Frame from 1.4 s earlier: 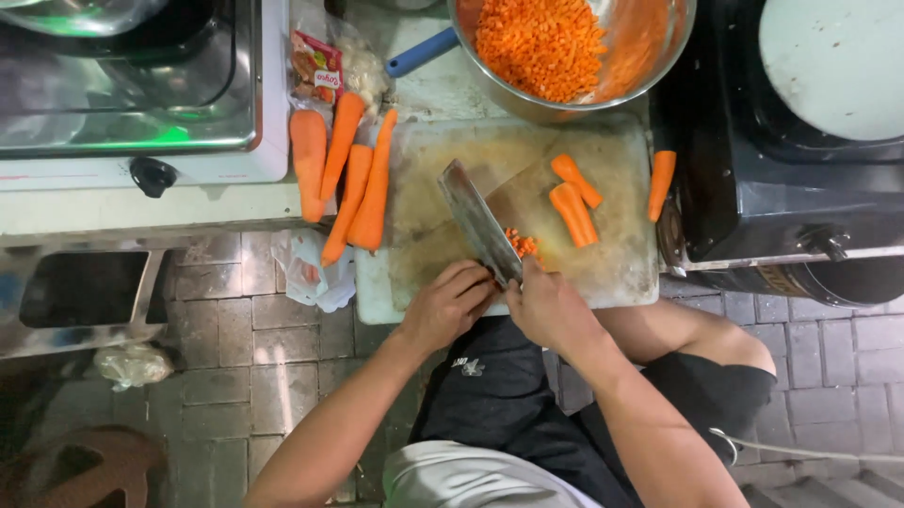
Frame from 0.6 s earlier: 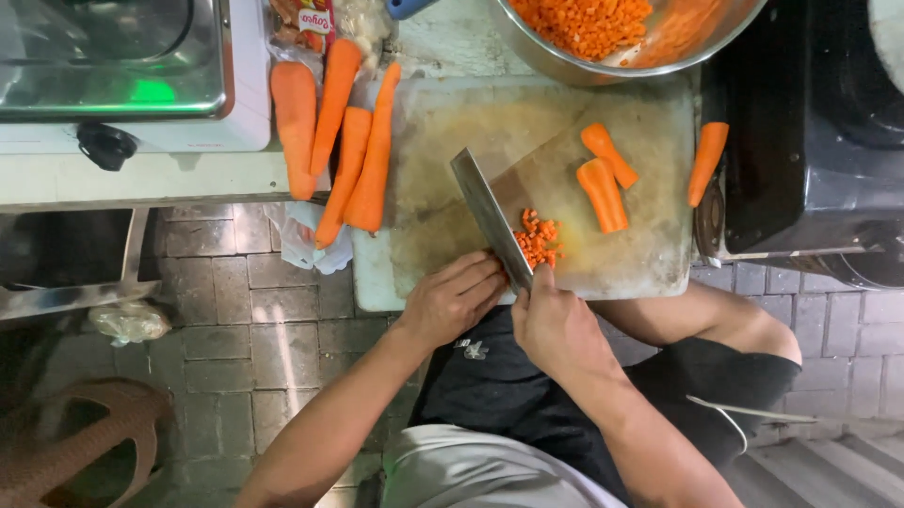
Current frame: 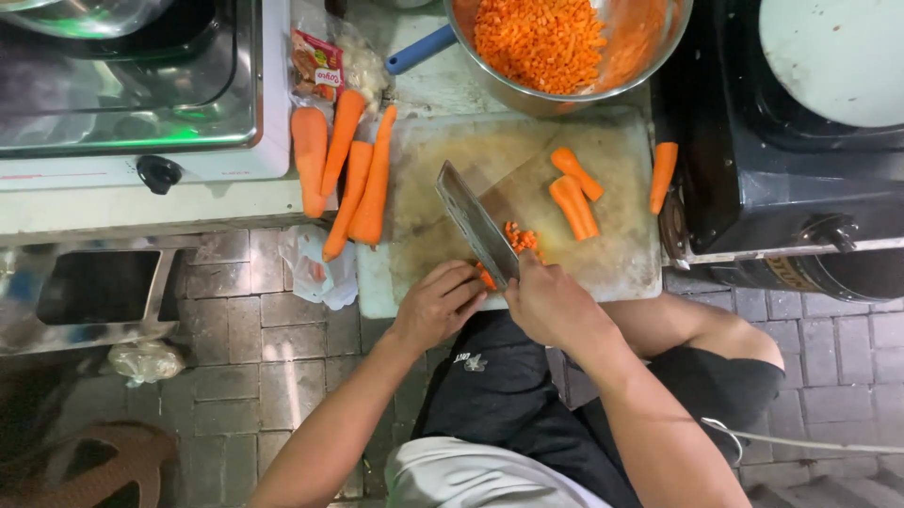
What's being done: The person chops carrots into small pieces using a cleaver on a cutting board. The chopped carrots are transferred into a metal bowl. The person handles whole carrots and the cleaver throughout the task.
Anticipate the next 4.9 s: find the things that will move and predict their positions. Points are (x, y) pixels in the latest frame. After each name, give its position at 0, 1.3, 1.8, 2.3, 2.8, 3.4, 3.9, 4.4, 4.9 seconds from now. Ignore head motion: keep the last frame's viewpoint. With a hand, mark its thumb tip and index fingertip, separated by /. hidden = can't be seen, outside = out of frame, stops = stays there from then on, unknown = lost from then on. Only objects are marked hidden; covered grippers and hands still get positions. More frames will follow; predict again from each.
steel cleaver: (479, 229) (510, 216) (474, 241) (494, 273) (575, 314) (628, 279) (616, 271) (582, 257) (554, 255)
small pile of diced carrot: (521, 241) (521, 241) (521, 241) (521, 241) (517, 249) (512, 258) (520, 258) (546, 257) hidden
left hand: (487, 293)/(487, 285) (470, 266)/(474, 255) (561, 335)/(569, 278) (554, 350)/(572, 282) (541, 316)/(549, 247) (519, 319)/(515, 224) (541, 285)/(520, 206) (573, 268)/(551, 208) (565, 255)/(545, 204)
right hand: (512, 287)/(524, 278) (543, 281)/(556, 285) (537, 324)/(552, 309) (550, 339)/(567, 348) (616, 369)/(620, 365) (650, 363)/(662, 366) (635, 341)/(636, 324) (589, 324)/(582, 305) (554, 316)/(547, 292)

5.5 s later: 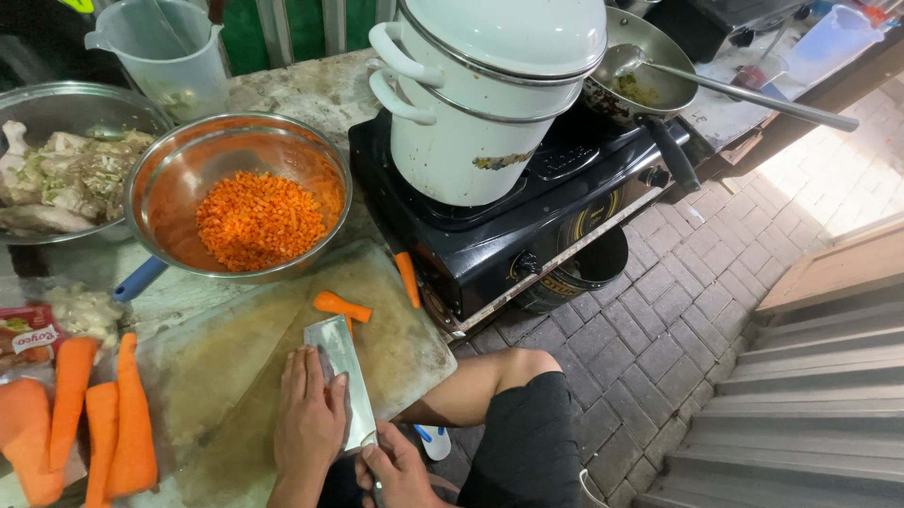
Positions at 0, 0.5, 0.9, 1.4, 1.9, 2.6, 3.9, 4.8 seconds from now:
steel cleaver: (346, 387) (353, 389) (338, 392) (329, 391) (316, 396) (275, 287) (451, 315) (391, 436)
left hand: (342, 378)/(312, 347) (340, 380)/(308, 351) (333, 378)/(304, 349) (318, 374)/(303, 352) (299, 374)/(293, 358) (249, 257)/(238, 229) (281, 207)/(290, 211) (331, 412)/(312, 407)
right hand: (365, 443)/(354, 427) (369, 445)/(362, 435) (356, 448)/(348, 437) (339, 450)/(341, 444) (320, 463)/(335, 461) (295, 394)/(313, 383) (476, 398)/(485, 393) (427, 495)/(440, 491)

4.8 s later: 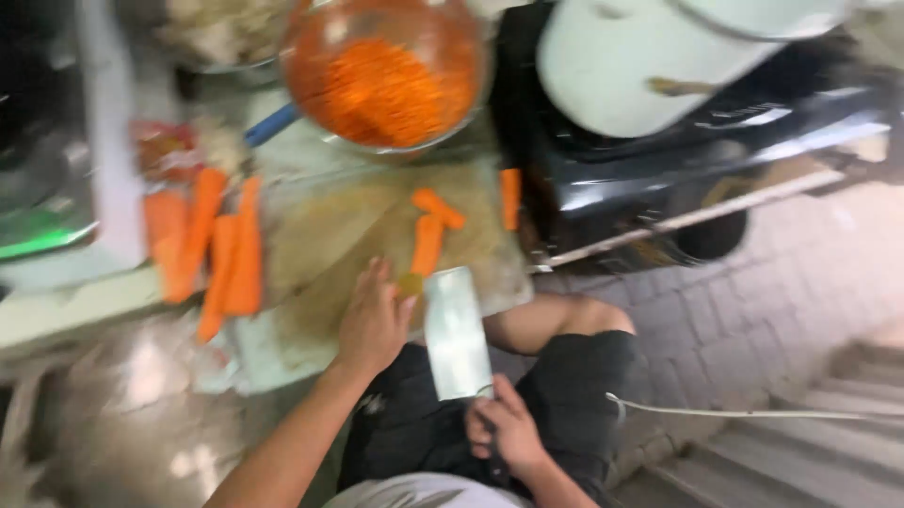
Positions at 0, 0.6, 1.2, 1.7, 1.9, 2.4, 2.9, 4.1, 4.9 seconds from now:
steel cleaver: (458, 339) (419, 310) (417, 300) (412, 299) (411, 299) (407, 297) (401, 295) hidden (529, 252)
split carrot chunk: (427, 246) (415, 232) (410, 224) stops
thin carrot sliver: hidden (399, 292) (398, 293) (387, 292) (394, 297) (389, 294) (383, 299) (312, 265) hidden
left hand: (412, 300)/(396, 290) (418, 298)/(399, 275) (416, 297)/(400, 278) (404, 296)/(394, 295) (407, 298)/(397, 304) (407, 295)/(391, 299) (402, 297)/(390, 303) (342, 248)/(336, 258) (366, 48)/(367, 72)
right hand: (477, 399)/(489, 400) (421, 373)/(426, 367) (421, 364)/(418, 346) (418, 359)/(417, 346) (417, 358)/(413, 341) (410, 359)/(407, 338) (398, 358)/(396, 329) unknown

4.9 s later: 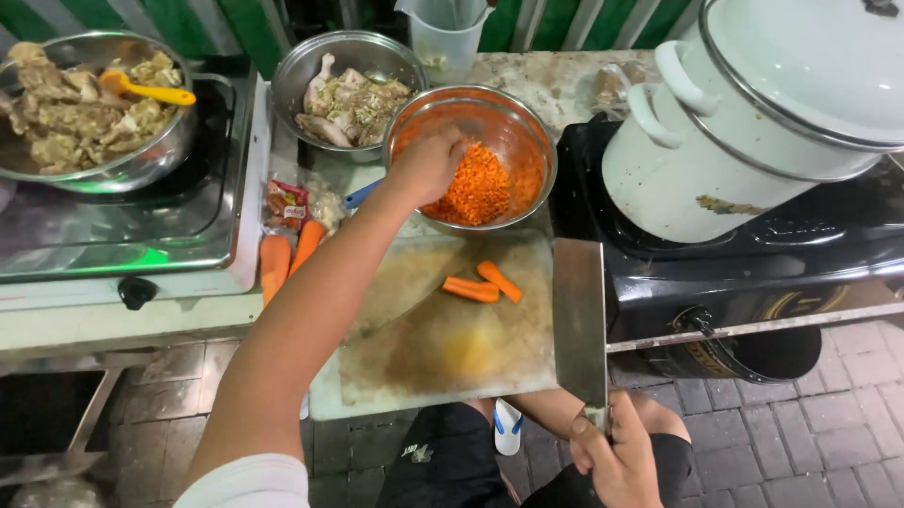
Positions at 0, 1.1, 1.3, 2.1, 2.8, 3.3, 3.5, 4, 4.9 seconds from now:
steel cleaver: (581, 327) (464, 386) (462, 386) (449, 389) (471, 378) (469, 383) (511, 371) (686, 385) (625, 447)
left hand: (463, 144)/(459, 161) (414, 351)/(412, 347) (413, 350)/(412, 347) (413, 354)/(413, 348) (417, 352)/(414, 350) (430, 350)/(423, 350) (443, 354)/(436, 350) (626, 456)/(632, 397) (577, 417)/(574, 407)
right hand: (580, 415)/(590, 426) (495, 460)/(488, 405) (494, 460)/(487, 405) (479, 463)/(474, 405) (500, 452)/(498, 394) (500, 464)/(499, 408) (530, 461)/(539, 411) (644, 503)/(692, 456) outside/(654, 504)

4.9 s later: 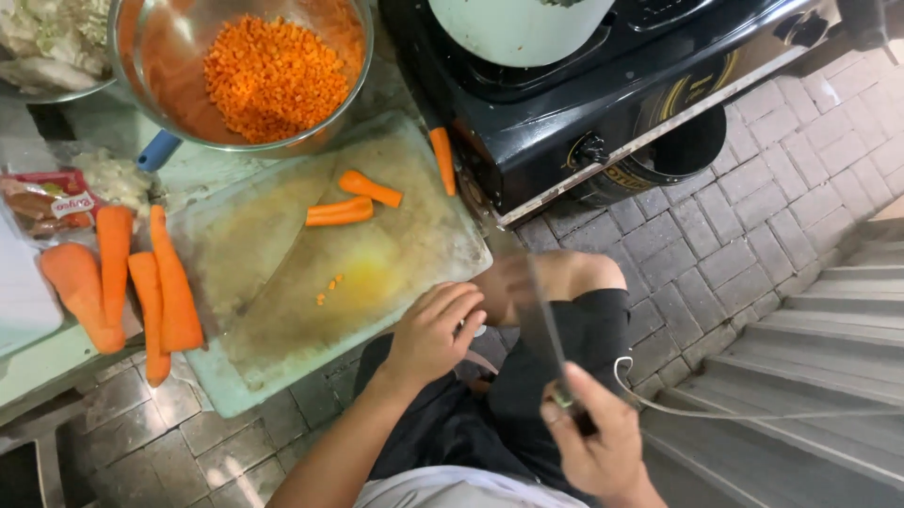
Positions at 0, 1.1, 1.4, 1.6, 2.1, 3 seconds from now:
steel cleaver: (537, 322) (434, 326) (400, 315) (396, 312) (366, 321) (351, 208)
left hand: (483, 310)/(480, 300) (376, 348)/(376, 331) (277, 349)/(259, 319) (305, 323)/(299, 294) (312, 303)/(321, 281) (195, 88)/(178, 95)
right hand: (553, 408)/(573, 366) (490, 415)/(488, 373) (452, 383)/(441, 335) (439, 369)/(434, 328) (412, 370)/(400, 338) (419, 309)/(399, 250)

